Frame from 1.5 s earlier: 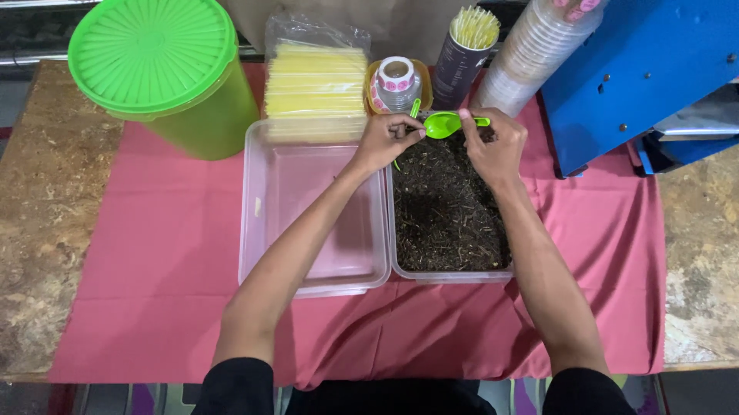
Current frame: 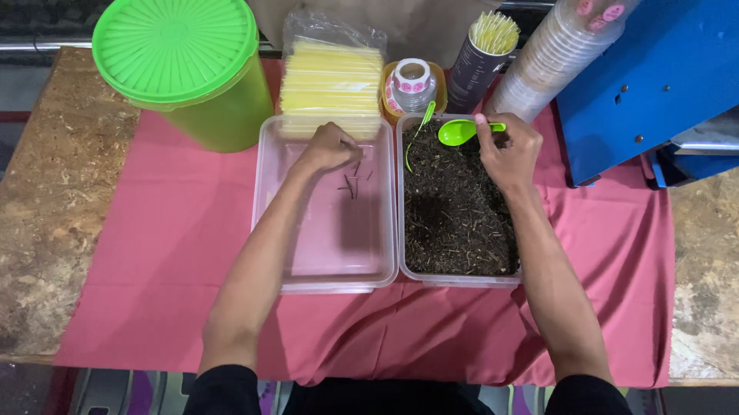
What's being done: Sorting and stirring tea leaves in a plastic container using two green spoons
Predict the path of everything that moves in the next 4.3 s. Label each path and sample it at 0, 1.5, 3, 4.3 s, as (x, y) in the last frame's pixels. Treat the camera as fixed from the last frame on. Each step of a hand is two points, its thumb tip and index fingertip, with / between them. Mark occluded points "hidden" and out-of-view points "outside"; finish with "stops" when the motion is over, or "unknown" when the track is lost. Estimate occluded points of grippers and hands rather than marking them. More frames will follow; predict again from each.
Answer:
green plastic spoon: (468, 130) (475, 132) (483, 120) (495, 137)
left hand: (360, 156)/(360, 154) (432, 134)/(429, 143) (418, 119)/(429, 112) (426, 123)/(434, 121)
right hand: (479, 112)/(483, 120) (486, 115)/(485, 130) (505, 112)/(489, 112) (510, 113)/(498, 131)

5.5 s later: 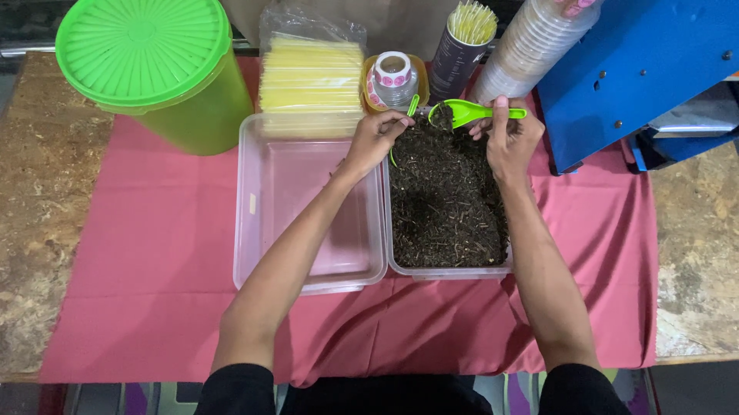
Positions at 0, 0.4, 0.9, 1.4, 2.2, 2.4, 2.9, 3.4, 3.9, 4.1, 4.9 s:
green plastic spoon: (472, 112) (470, 112) (470, 111) (487, 135) (479, 140) (477, 137) (478, 125) stops
right hand: (498, 100)/(484, 109) (495, 102)/(482, 110) (498, 100)/(485, 109) (509, 94)/(511, 123) (497, 101)/(500, 123) (494, 101)/(497, 122) (492, 98)/(496, 117) (486, 103)/(491, 122) (488, 102)/(494, 122) (489, 102)/(492, 122) (489, 103)/(487, 116)

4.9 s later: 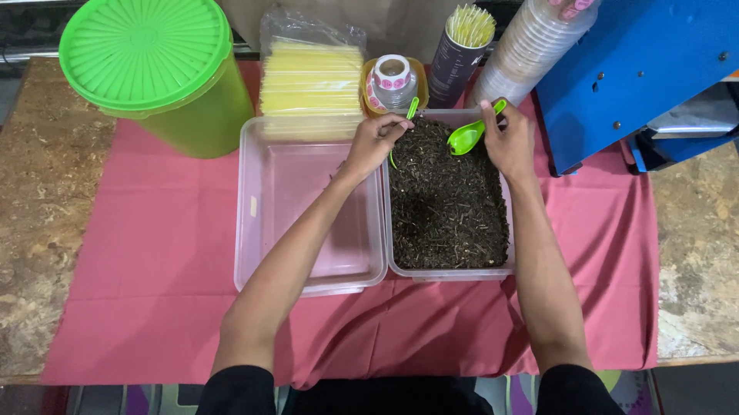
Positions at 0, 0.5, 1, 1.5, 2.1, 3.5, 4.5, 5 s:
green plastic spoon: (475, 130) (476, 133) (477, 133) (479, 136) (478, 129) (459, 130) (453, 122) (458, 115)
small dark tea stem: hidden hidden hidden (454, 156) (448, 143) (426, 141) (418, 138) (413, 131)
left hand: (407, 124)/(415, 122) (407, 122)/(416, 121) (408, 122)/(416, 120) (407, 122)/(416, 120) (409, 139)/(411, 132) (418, 149)/(430, 140) (411, 143)/(417, 135) (410, 135)/(412, 128)
right hand: (487, 106)/(486, 118) (492, 102)/(487, 120) (497, 100)/(485, 121) (501, 100)/(486, 121) (507, 97)/(490, 115) (486, 103)/(468, 117) (475, 105)/(464, 112) (480, 103)/(468, 108)

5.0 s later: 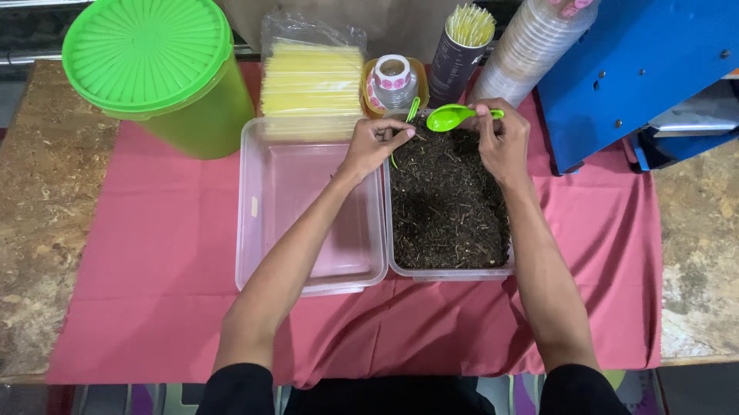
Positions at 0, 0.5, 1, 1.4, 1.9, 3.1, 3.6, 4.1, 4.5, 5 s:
green plastic spoon: (458, 114) (463, 113) (462, 115) (460, 120) (458, 127) (425, 200) (451, 152) (460, 149) (446, 156) (434, 231)
small dark tea stem: (413, 130) (410, 121) (360, 124) (348, 171) (346, 178) hidden hidden hidden hidden hidden
left hand: (410, 134)/(413, 127) (412, 120)/(414, 115) (364, 130)/(365, 126) (350, 171)/(351, 167) (359, 148)/(362, 143) (410, 134)/(413, 132) (407, 134)/(414, 125) (395, 143)/(399, 133) (394, 143)/(397, 140) (395, 144)/(396, 142)
right hand: (481, 102)/(468, 107) (491, 99)/(477, 104) (491, 97)/(475, 104) (485, 99)/(470, 108) (484, 103)/(470, 114) (435, 188)/(422, 196) (463, 126)/(456, 136) (468, 117)/(461, 130) (452, 124)/(450, 134) (431, 216)/(428, 230)

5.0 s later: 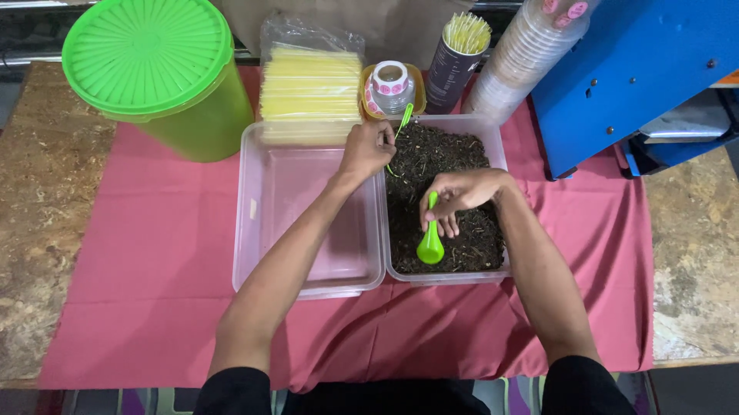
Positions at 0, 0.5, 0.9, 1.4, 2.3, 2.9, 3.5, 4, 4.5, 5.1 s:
green plastic spoon: (432, 234) (455, 155) (425, 137) (444, 132) (445, 126) (455, 123) (451, 120) (446, 119) (421, 128) (452, 130)
green plastic spoon: (396, 136) (396, 136) (396, 136) (396, 136) (400, 136) (409, 129) (397, 125) (407, 126) (399, 119) (400, 127)
left hand: (392, 148)/(394, 146) (392, 148)/(393, 144) (388, 148)/(388, 143) (388, 148)/(386, 145) (396, 137)/(394, 129) (424, 129)/(410, 130) (402, 122)/(402, 117) (402, 129)/(404, 129) (392, 118)/(395, 118) (404, 118)/(401, 108)
right hand: (429, 219)/(426, 233) (466, 125)/(459, 132) (443, 123)/(430, 128) (463, 115)/(450, 119) (462, 110)/(452, 117) (471, 107)/(460, 114) (470, 106)/(457, 109) (459, 112)/(448, 110) (432, 128)/(423, 123) (462, 122)/(456, 119)

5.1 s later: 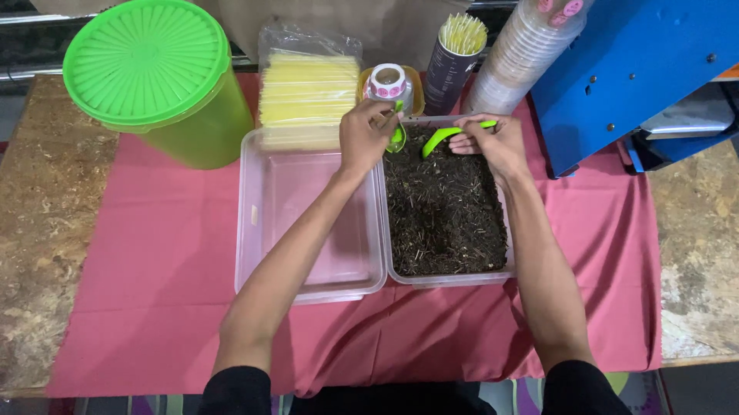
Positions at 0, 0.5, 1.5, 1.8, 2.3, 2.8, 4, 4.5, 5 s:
green plastic spoon: (449, 131) (450, 122) (482, 130) (491, 151) (476, 175) (459, 154) (468, 121) (450, 165) (445, 164)
left hand: (401, 121)/(398, 111) (398, 120)/(395, 116) (409, 148)/(415, 143) (416, 156)/(420, 153) (411, 147)/(415, 142) (411, 150)/(416, 144) (412, 152)/(417, 148) (414, 157)/(417, 152) (404, 161)/(416, 155)
right hand: (460, 124)/(453, 121) (460, 117)/(455, 114) (490, 99)/(493, 103) (492, 112)/(497, 119) (461, 143)/(474, 153) (465, 119)/(467, 137) (484, 104)/(480, 113) (458, 132)/(454, 150) (453, 126)/(457, 146)

